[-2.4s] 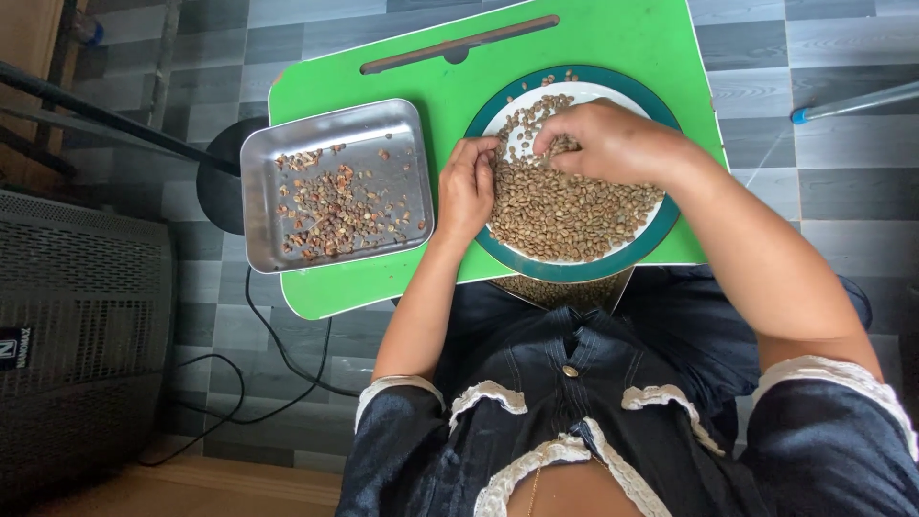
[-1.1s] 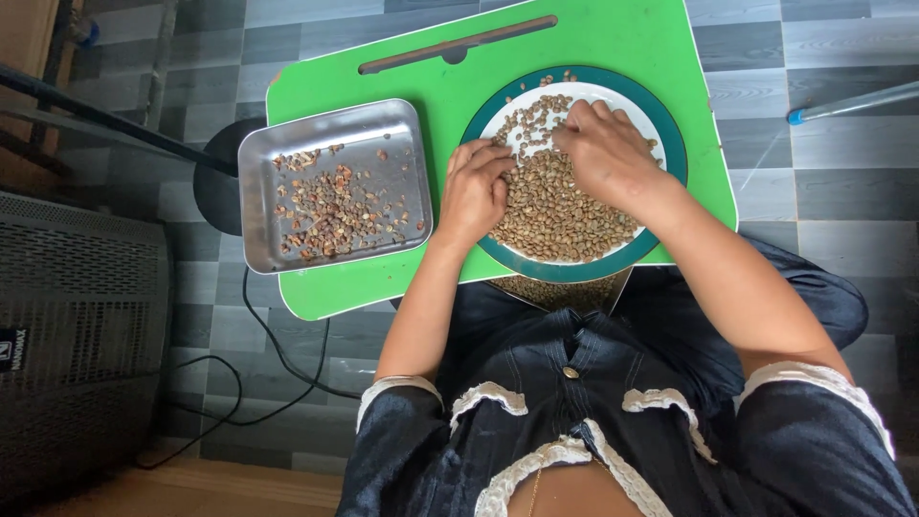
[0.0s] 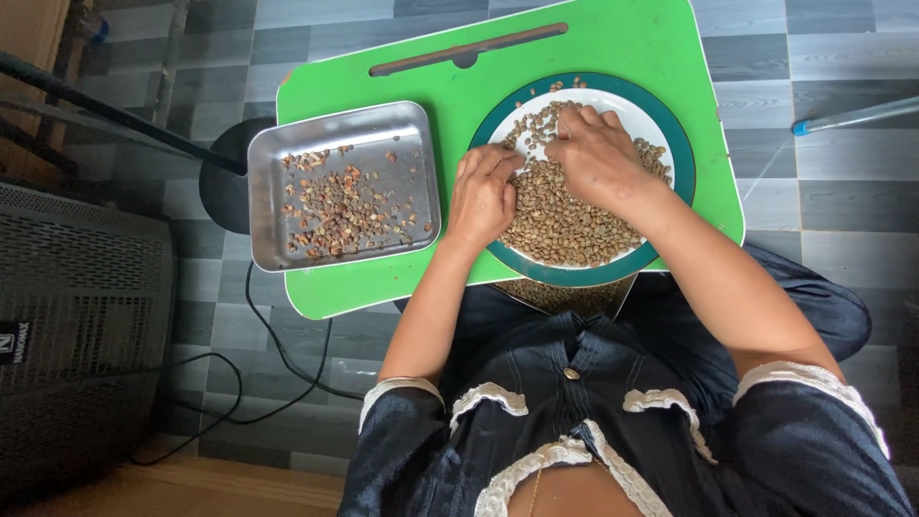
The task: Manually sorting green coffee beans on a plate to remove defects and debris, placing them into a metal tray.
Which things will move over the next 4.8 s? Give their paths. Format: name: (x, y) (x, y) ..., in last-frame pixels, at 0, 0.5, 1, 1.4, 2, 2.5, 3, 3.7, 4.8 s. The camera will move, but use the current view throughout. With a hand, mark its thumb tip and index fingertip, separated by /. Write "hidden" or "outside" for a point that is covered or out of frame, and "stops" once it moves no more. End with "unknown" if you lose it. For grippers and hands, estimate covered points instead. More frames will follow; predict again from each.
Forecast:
left hand: (507, 181)/(525, 166) (508, 180)/(525, 170) (510, 183)/(528, 180) (506, 179)/(522, 175) (509, 180)/(537, 168) (488, 168)/(509, 161) (487, 171)/(505, 163) (474, 167)/(493, 155) (479, 177)/(491, 156)
right hand: (582, 153)/(555, 156) (566, 153)/(534, 162) (571, 158)/(548, 173) (568, 159)/(544, 170) (575, 145)/(566, 153) (544, 154)/(546, 154) (533, 147)/(533, 153) (534, 165)/(540, 149) (538, 155)/(544, 153)

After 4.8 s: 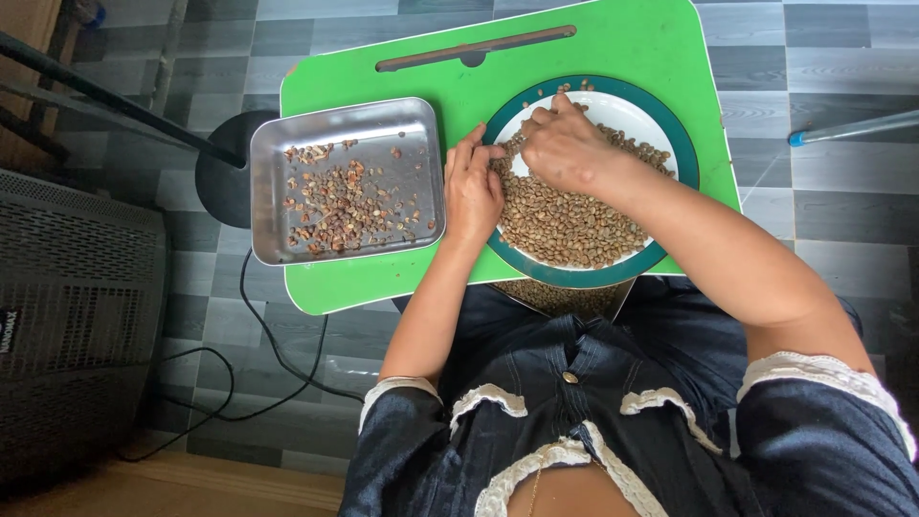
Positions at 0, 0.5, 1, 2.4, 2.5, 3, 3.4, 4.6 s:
pile of green coffee beans: (573, 210) (583, 194) (583, 194) (574, 212) (573, 212) (575, 211) (577, 209) (592, 174)
right hand: (544, 155)/(550, 154) (419, 175)/(416, 180) (527, 144)/(524, 147) (532, 165)/(537, 168) (528, 167)/(536, 167) (544, 170)/(538, 154) (534, 165)/(531, 158) (458, 158)/(446, 151)

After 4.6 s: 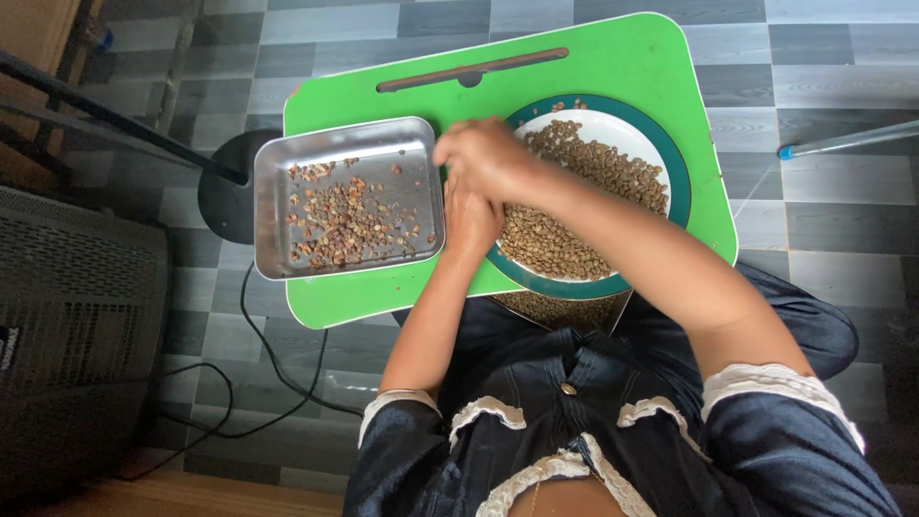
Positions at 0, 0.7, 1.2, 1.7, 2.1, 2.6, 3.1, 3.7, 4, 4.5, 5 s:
pile of green coffee beans: (586, 187) (571, 220) (569, 222) (581, 197) (581, 197) (587, 190) (575, 216) stops
left hand: (494, 192)/(486, 166) (486, 190)/(494, 166) (487, 192)/(495, 167) (486, 176)/(481, 152) (484, 176)/(480, 154) (480, 182)/(491, 165) (487, 183)/(493, 168) (529, 127)/(540, 122) (522, 137)/(519, 140) (496, 134)/(513, 129) (506, 105)/(505, 97)
right hand: (455, 173)/(444, 166) (532, 175)/(531, 184) (520, 174)/(528, 167) (389, 211)/(391, 216) (399, 218)/(398, 218) (518, 240)/(515, 234) (576, 135)/(557, 129) (563, 126)/(556, 126) (556, 128)/(549, 131) (557, 128)/(561, 132) (514, 97)/(506, 102)

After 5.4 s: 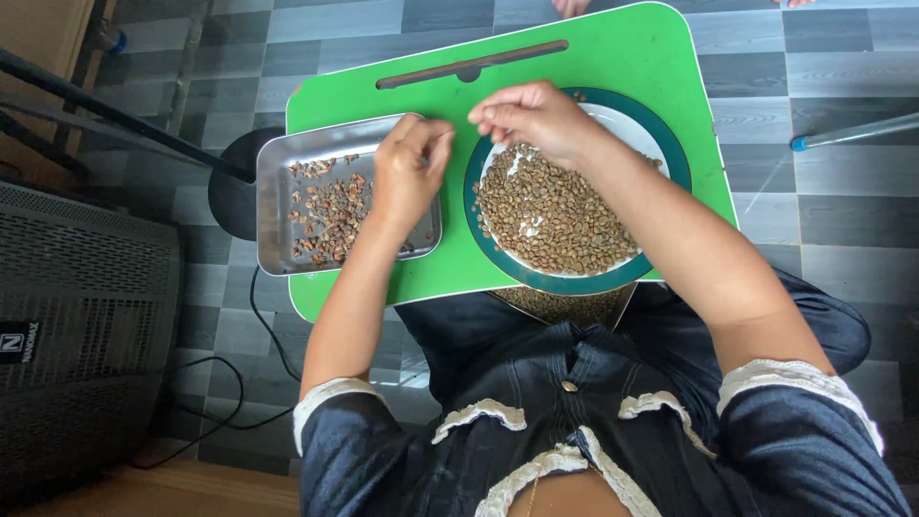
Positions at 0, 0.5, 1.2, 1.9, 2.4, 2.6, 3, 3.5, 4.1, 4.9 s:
pile of green coffee beans: (560, 207) (560, 207) (560, 207) (560, 207) (574, 195) (579, 195) (578, 186) (573, 185) stops
left hand: (446, 135)/(444, 132) (440, 167)/(444, 158) (470, 234)/(480, 224) (517, 252)/(516, 233) (490, 213)/(498, 195) (525, 208)/(532, 174) (566, 178)/(581, 135) (505, 221)/(517, 213) (498, 217)/(509, 211) (493, 213)/(506, 209)
right hand: (487, 116)/(475, 115) (537, 129)/(539, 132) (534, 133)/(550, 135) (514, 183)/(489, 170) (665, 237)/(667, 192) (621, 244)/(642, 185) (585, 186)/(592, 139) (625, 265)/(616, 254) (583, 219)/(558, 215) (583, 216)/(584, 215)

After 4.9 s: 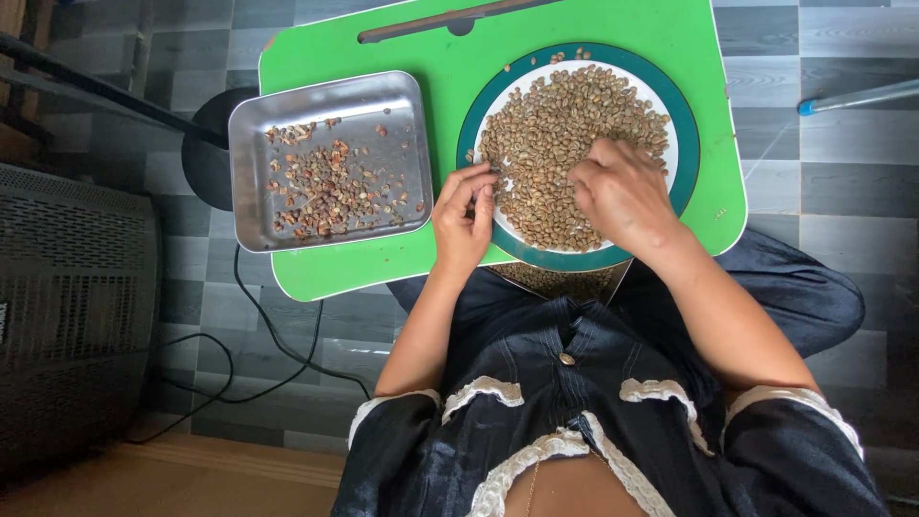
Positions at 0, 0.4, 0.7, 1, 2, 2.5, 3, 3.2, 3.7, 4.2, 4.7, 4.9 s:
left hand: (487, 184)/(500, 179) (487, 184)/(500, 178) (489, 186)/(500, 180) (541, 193)/(550, 182) (493, 230)/(485, 173) (527, 222)/(518, 176) (523, 205)/(533, 194) (524, 196)/(528, 185) (382, 177)/(378, 167) (521, 231)/(506, 167) (551, 169)/(567, 135) (523, 157)/(538, 138)
right hand: (580, 186)/(581, 184) (562, 185)/(570, 183) (566, 182)/(569, 181) (548, 195)/(549, 188) (606, 203)/(593, 171) (587, 212)/(574, 201) (580, 203)/(567, 198) (587, 199)/(572, 196) (635, 189)/(625, 179) (618, 238)/(646, 177) (576, 173)/(574, 116) (608, 162)/(607, 100)

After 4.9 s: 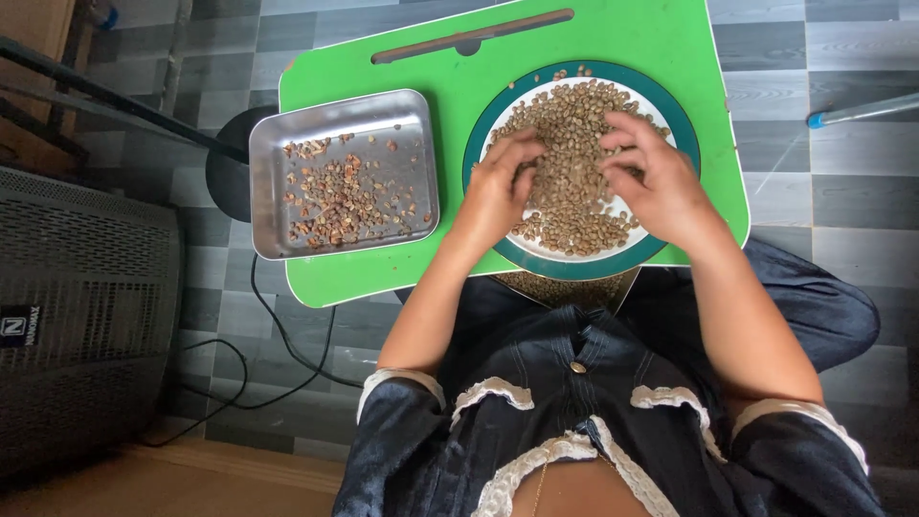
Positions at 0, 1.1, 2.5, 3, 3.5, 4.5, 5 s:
left hand: (530, 170)/(544, 152) (508, 196)/(529, 191) (512, 201)/(511, 208) (472, 194)/(480, 179) (559, 203)/(551, 141) (524, 238)/(522, 174) (527, 174)/(539, 141)
right hand: (612, 174)/(610, 116) (598, 178)/(589, 171) (566, 233)/(554, 214) (659, 201)/(646, 190) (654, 202)/(638, 194) (638, 234)/(656, 174) (563, 179)/(551, 134)

